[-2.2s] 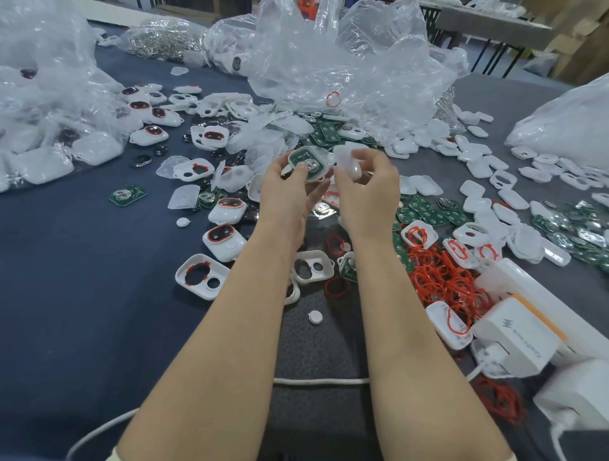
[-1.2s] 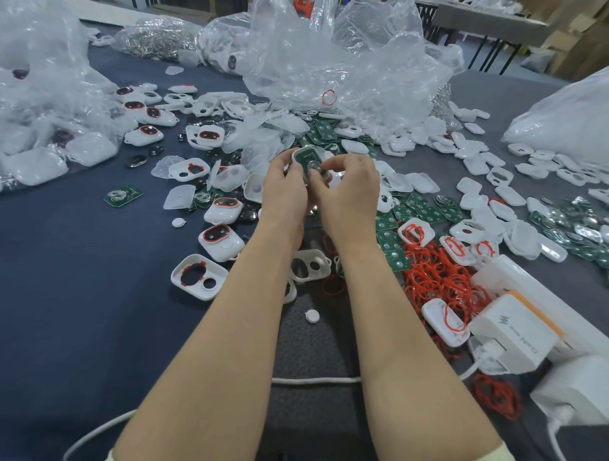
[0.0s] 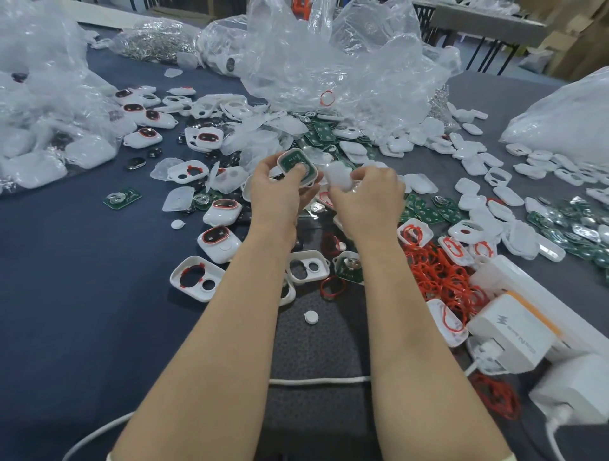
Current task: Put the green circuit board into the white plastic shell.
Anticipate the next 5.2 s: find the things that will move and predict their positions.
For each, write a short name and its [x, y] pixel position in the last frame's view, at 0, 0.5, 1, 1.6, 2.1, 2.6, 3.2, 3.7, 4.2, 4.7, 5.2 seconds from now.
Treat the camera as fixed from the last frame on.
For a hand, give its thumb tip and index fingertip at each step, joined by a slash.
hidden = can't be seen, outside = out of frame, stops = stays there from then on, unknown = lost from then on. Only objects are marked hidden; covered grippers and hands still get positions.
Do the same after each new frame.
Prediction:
white plastic shell with red-rimmed black window: [297, 167] [303, 163] [304, 164] [323, 170] [329, 179] [326, 158] [331, 173] [317, 160] [308, 160] [318, 161] [321, 161]
transparent plastic cover: [340, 176] [303, 160] [303, 161] [324, 169] [330, 178] [327, 155] [332, 172] hidden hidden hidden hidden
left hand: [300, 167]/[290, 156] [278, 160]/[290, 150] [284, 156]/[292, 152] [314, 160]/[321, 154] [324, 159]/[337, 157] [321, 175]/[318, 172] [328, 164]/[325, 178] [310, 166]/[313, 158] [309, 165]/[301, 146] [316, 165]/[312, 146] [309, 163]/[312, 146]
right hand: [332, 182]/[353, 173] [301, 169]/[310, 153] [300, 166]/[308, 159] [328, 166]/[324, 168] [334, 163]/[324, 168] [331, 167]/[319, 163] [338, 157]/[325, 159] [328, 151]/[316, 158] [317, 169]/[324, 152] [331, 168]/[319, 169] [330, 170]/[320, 171]

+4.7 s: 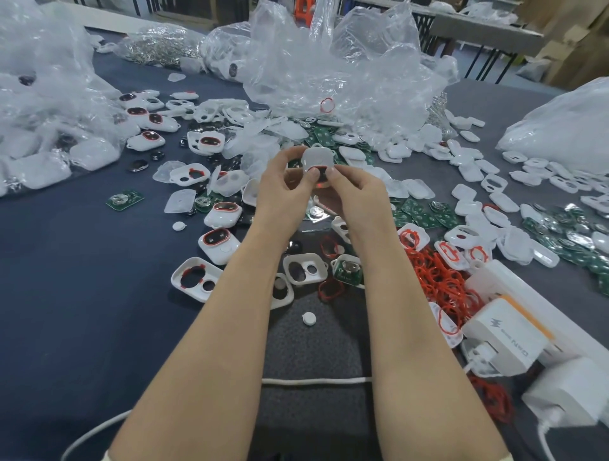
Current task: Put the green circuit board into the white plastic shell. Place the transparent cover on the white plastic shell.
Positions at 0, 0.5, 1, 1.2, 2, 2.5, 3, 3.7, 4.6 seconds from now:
left hand: [315, 169]/[312, 152] [309, 167]/[312, 151] [312, 170]/[324, 150] [307, 160]/[307, 147] [310, 165]/[312, 158] [300, 169]/[304, 160] [309, 169]/[309, 158] [315, 171]/[320, 162] [313, 170]/[320, 160]
right hand: [330, 172]/[318, 173] [329, 175]/[319, 175] [330, 167]/[331, 162] [332, 178]/[326, 177] [322, 180]/[314, 175] [311, 186]/[308, 182] [313, 182]/[312, 178] [328, 171]/[326, 170] [327, 172]/[324, 170]

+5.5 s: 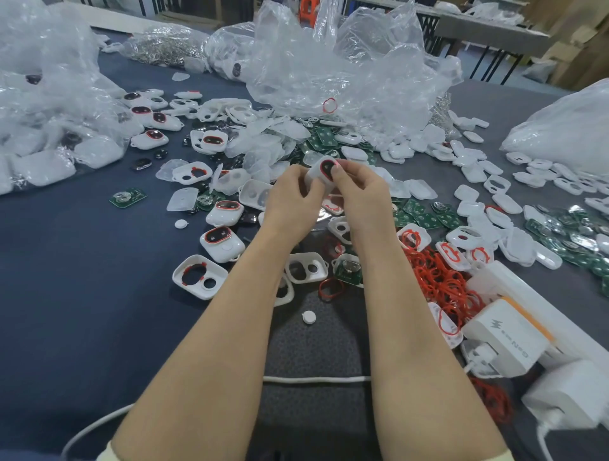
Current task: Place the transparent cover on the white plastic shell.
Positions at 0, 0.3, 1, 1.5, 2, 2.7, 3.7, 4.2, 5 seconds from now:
left hand: [318, 177]/[317, 182] [316, 171]/[318, 175] [322, 168]/[318, 179] [312, 154]/[318, 163] [313, 154]/[314, 179] [312, 169]/[320, 166] [302, 166]/[310, 164] [300, 167]/[307, 163] [307, 165]/[310, 168]
right hand: [334, 165]/[328, 166] [329, 164]/[328, 172] [337, 156]/[318, 185] [333, 160]/[316, 178] [330, 162]/[314, 184] [314, 169]/[315, 168] [318, 167]/[314, 163] [320, 169]/[309, 161] [326, 168]/[314, 167]

